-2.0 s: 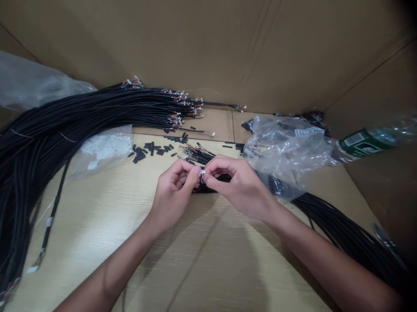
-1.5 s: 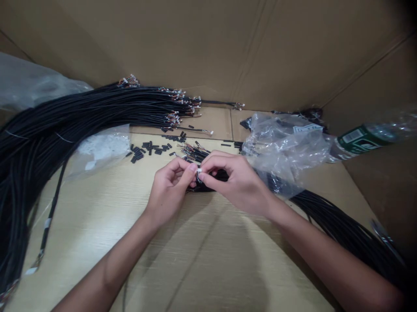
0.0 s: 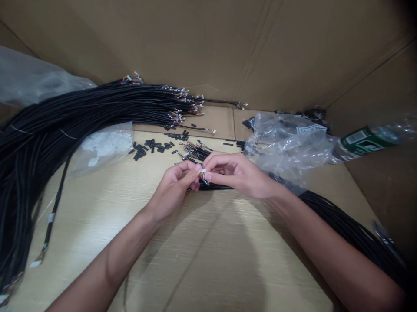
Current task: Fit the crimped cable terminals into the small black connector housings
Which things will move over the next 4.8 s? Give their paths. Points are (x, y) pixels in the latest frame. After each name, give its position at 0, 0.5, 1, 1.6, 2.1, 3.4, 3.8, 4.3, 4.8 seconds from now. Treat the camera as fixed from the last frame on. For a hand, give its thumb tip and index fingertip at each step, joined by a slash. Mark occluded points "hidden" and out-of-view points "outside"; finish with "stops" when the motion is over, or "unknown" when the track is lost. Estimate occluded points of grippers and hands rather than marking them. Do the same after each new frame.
small white connector housing: (203, 172) (202, 171) (205, 175) (201, 171) (202, 172) (197, 164) (200, 164) (201, 165) hidden
black cable with crimped colored wires: (205, 180) (203, 181) (206, 183) (202, 181) (203, 180) (196, 172) (199, 172) stops
right hand: (205, 180)/(206, 179) (202, 181)/(206, 178) (206, 186)/(208, 182) (202, 180)/(204, 178) (204, 178)/(205, 179) (199, 175)/(198, 183) (203, 174)/(202, 184) (202, 170)/(202, 181) (204, 173)/(201, 174)

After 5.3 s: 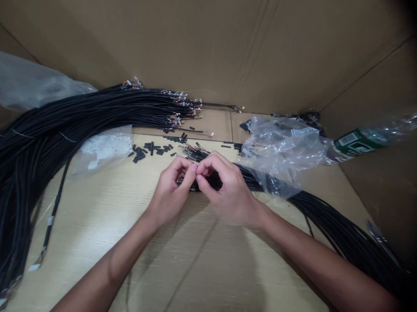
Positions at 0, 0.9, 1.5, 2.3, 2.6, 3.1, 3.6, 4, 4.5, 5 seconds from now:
black cable with crimped colored wires: (196, 178) (199, 177) (199, 172) (198, 171) (198, 170) (205, 174) (201, 177) (200, 176) stops
right hand: (201, 176)/(201, 177) (203, 171)/(206, 176) (200, 165)/(203, 169) (201, 167)/(201, 170) (199, 166)/(201, 170) (210, 170)/(208, 176) (206, 173)/(205, 178) (202, 170)/(203, 171) (201, 175)/(204, 175) (198, 169)/(198, 172)

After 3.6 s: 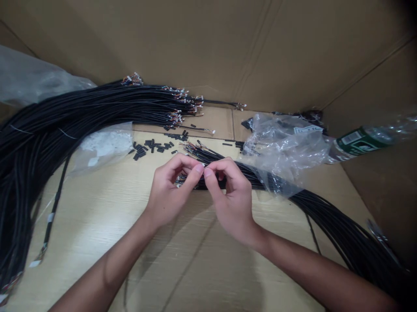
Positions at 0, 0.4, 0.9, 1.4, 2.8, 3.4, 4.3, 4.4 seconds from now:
right hand: (208, 171)/(207, 176) (204, 167)/(205, 169) (203, 172)/(206, 173) (200, 167)/(200, 169) (200, 168)/(202, 169) (201, 169)/(204, 171) (197, 179)/(202, 178) (197, 177)/(201, 176)

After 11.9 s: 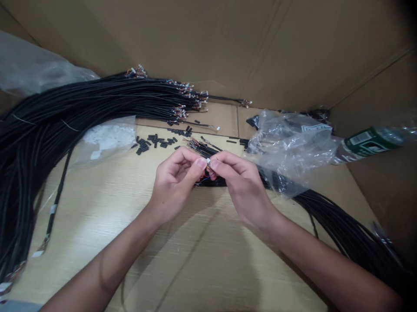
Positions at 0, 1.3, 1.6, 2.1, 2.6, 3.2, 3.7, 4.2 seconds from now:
small white connector housing: (208, 161) (205, 159) (204, 158) (205, 160) (204, 157) (205, 151) stops
black cable with crimped colored wires: (208, 169) (205, 167) (204, 167) (205, 167) (206, 165) (208, 159) stops
left hand: (207, 161)/(205, 168) (205, 159)/(200, 166) (204, 158)/(199, 166) (205, 160)/(201, 167) (204, 157)/(202, 166) (199, 162)/(204, 157) (204, 155)/(199, 155) (201, 154)/(198, 151)
right hand: (210, 161)/(211, 173) (211, 163)/(210, 169) (210, 166)/(210, 171) (210, 165)/(209, 171) (207, 159)/(207, 167) (213, 158)/(211, 157) stops

